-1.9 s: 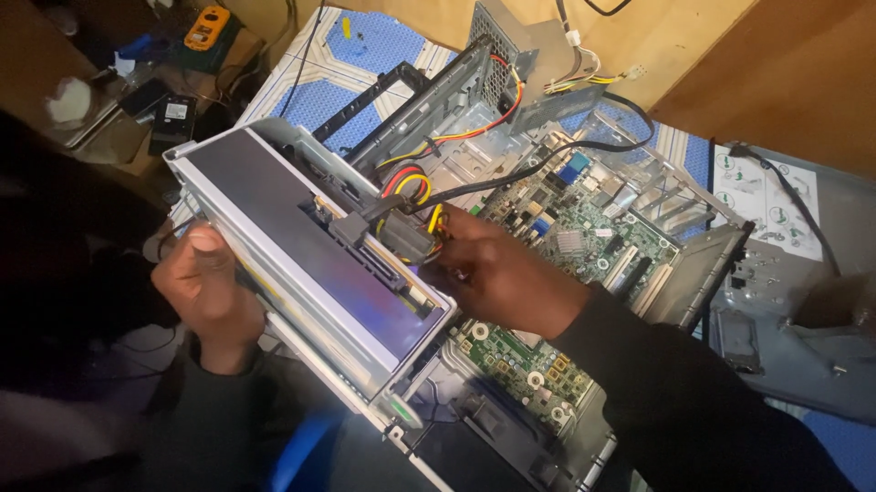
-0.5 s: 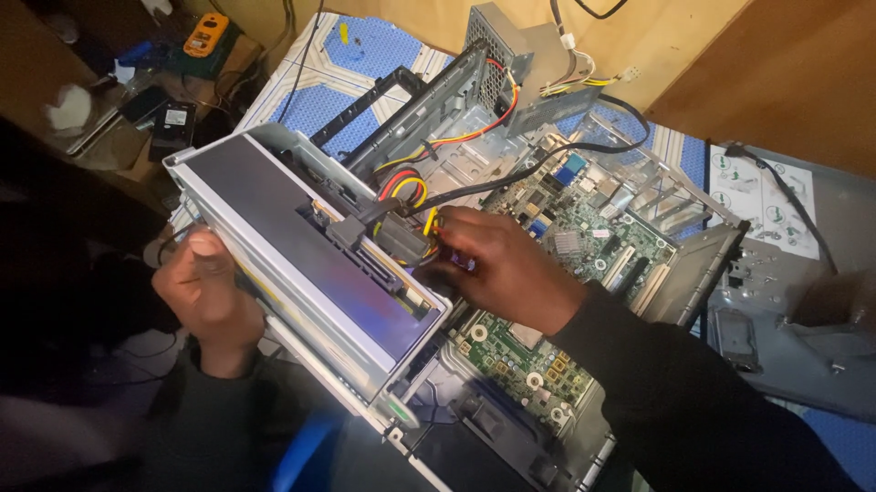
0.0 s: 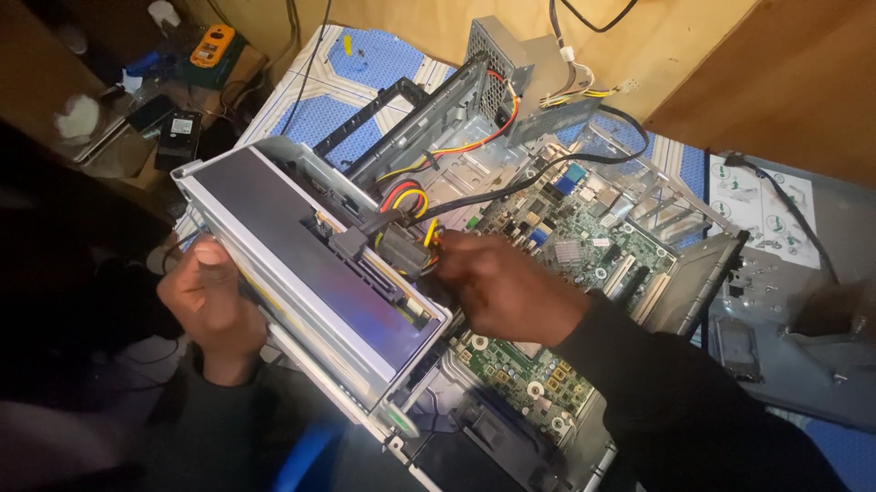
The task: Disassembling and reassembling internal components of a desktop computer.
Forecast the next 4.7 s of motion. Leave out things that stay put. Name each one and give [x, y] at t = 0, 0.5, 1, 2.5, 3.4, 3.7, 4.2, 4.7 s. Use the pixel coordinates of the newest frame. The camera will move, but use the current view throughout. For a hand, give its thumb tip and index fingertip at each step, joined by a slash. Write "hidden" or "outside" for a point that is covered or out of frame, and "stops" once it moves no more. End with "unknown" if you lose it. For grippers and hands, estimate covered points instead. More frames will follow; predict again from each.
right hand: [463, 290]/[455, 289] [425, 291]/[455, 279] [430, 296]/[437, 298] [456, 287]/[440, 282] [448, 286]/[443, 283] [447, 271]/[419, 250] [449, 280]/[436, 266] [437, 293]/[436, 285]

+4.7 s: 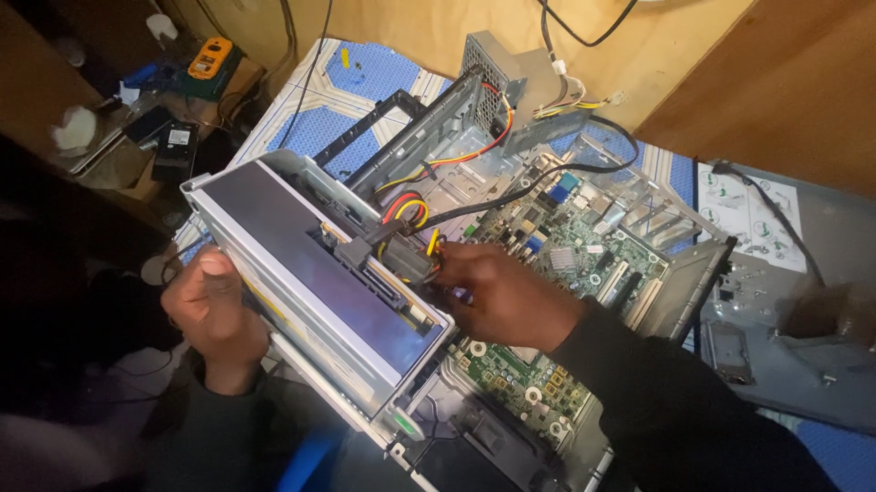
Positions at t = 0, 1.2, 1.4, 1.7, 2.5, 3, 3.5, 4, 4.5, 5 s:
left hand: [210, 263]/[257, 278] [226, 242]/[263, 247] [232, 240]/[266, 251] [222, 247]/[263, 246] [220, 240]/[265, 250] [225, 232]/[264, 236] [226, 226]/[265, 233] [226, 229]/[263, 224] [226, 229]/[261, 243] [218, 249]/[262, 265]
right hand: [435, 303]/[433, 295] [442, 288]/[423, 273] [443, 300]/[410, 265] [430, 295]/[402, 261] [418, 272]/[386, 234] [401, 299]/[367, 250] [394, 317]/[364, 244] [406, 309]/[371, 244] [409, 322]/[387, 261] [413, 302]/[390, 253]

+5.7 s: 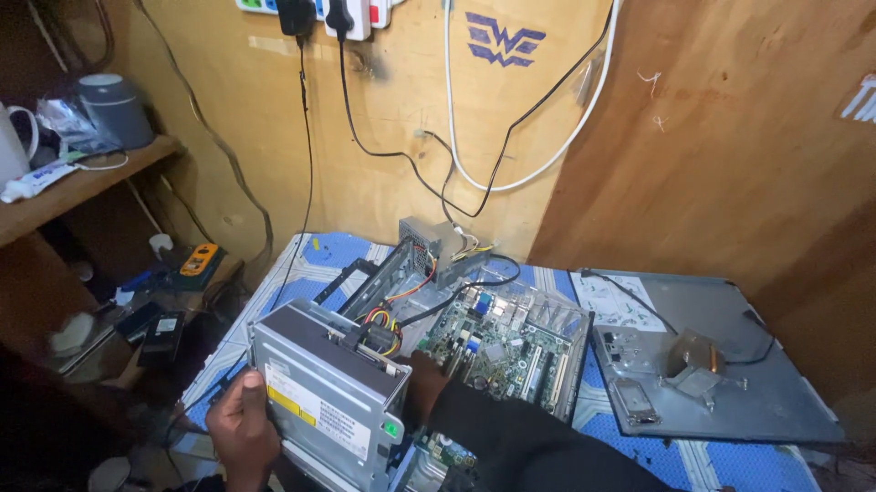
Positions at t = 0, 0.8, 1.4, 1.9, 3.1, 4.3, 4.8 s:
left hand: [254, 374]/[276, 374] [257, 373]/[279, 379] [253, 375]/[274, 372] [257, 366]/[277, 378] [258, 408]/[281, 408] [251, 419]/[269, 435] [260, 417]/[273, 417]
right hand: [381, 380]/[374, 378] [408, 419]/[373, 392] [374, 377]/[362, 382] [376, 394]/[367, 392] [389, 424]/[374, 402] [410, 409]/[408, 399] [422, 410]/[411, 401]

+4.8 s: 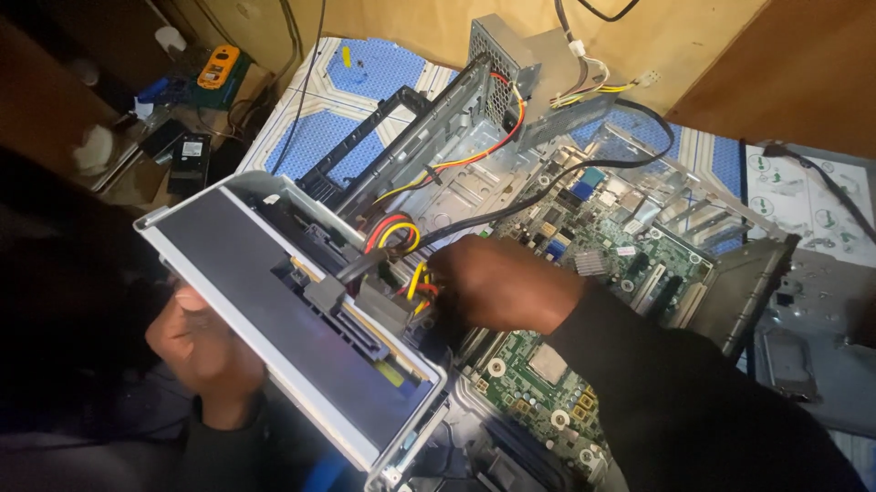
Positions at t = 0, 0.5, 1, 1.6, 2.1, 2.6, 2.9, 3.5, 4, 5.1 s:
small clear-handled screwdriver: hidden hidden hidden hidden hidden [506, 253] [520, 270] [589, 317] [567, 316] [525, 360]
left hand: [206, 300]/[245, 287] [212, 300]/[236, 297] [212, 300]/[241, 303] [211, 308]/[236, 310] [196, 300]/[242, 293] [182, 303]/[232, 323] [173, 320]/[232, 317] [175, 317]/[211, 286] outside [553, 442]/[519, 333]
right hand: [453, 303]/[441, 286] [445, 310]/[437, 292] [445, 313]/[443, 296] [445, 302]/[421, 272] [455, 280]/[431, 260] [482, 267]/[487, 266] [494, 281]/[495, 280] [548, 312]/[547, 292] [555, 318]/[536, 288] [537, 381]/[518, 333]

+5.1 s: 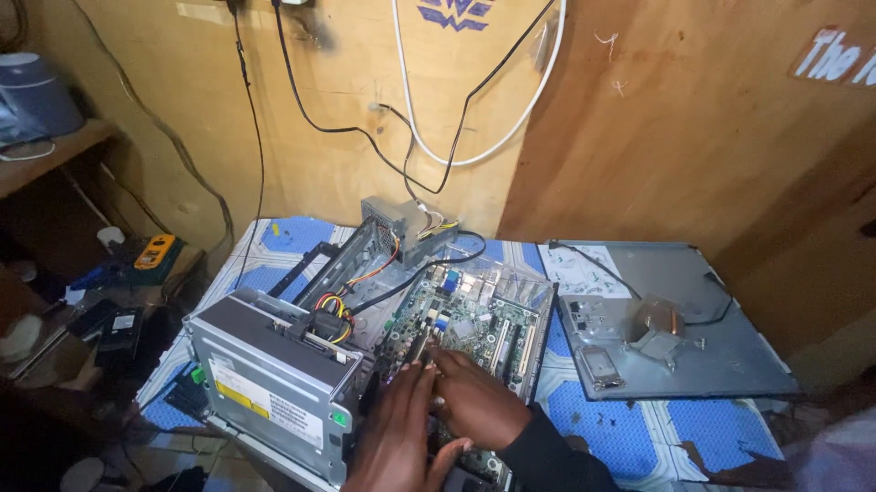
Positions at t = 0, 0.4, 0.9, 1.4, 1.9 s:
small clear-handled screwdriver: [437, 399] [437, 399] [437, 400] [457, 343] [469, 329]
left hand: [463, 439]/[422, 370] [462, 440]/[425, 372] [464, 446]/[424, 371] [461, 431]/[419, 358] [465, 407]/[428, 340]
right hand: [448, 411]/[427, 382] [442, 408]/[426, 380] [439, 405]/[424, 380] [461, 353]/[435, 321] [473, 335]/[448, 313]

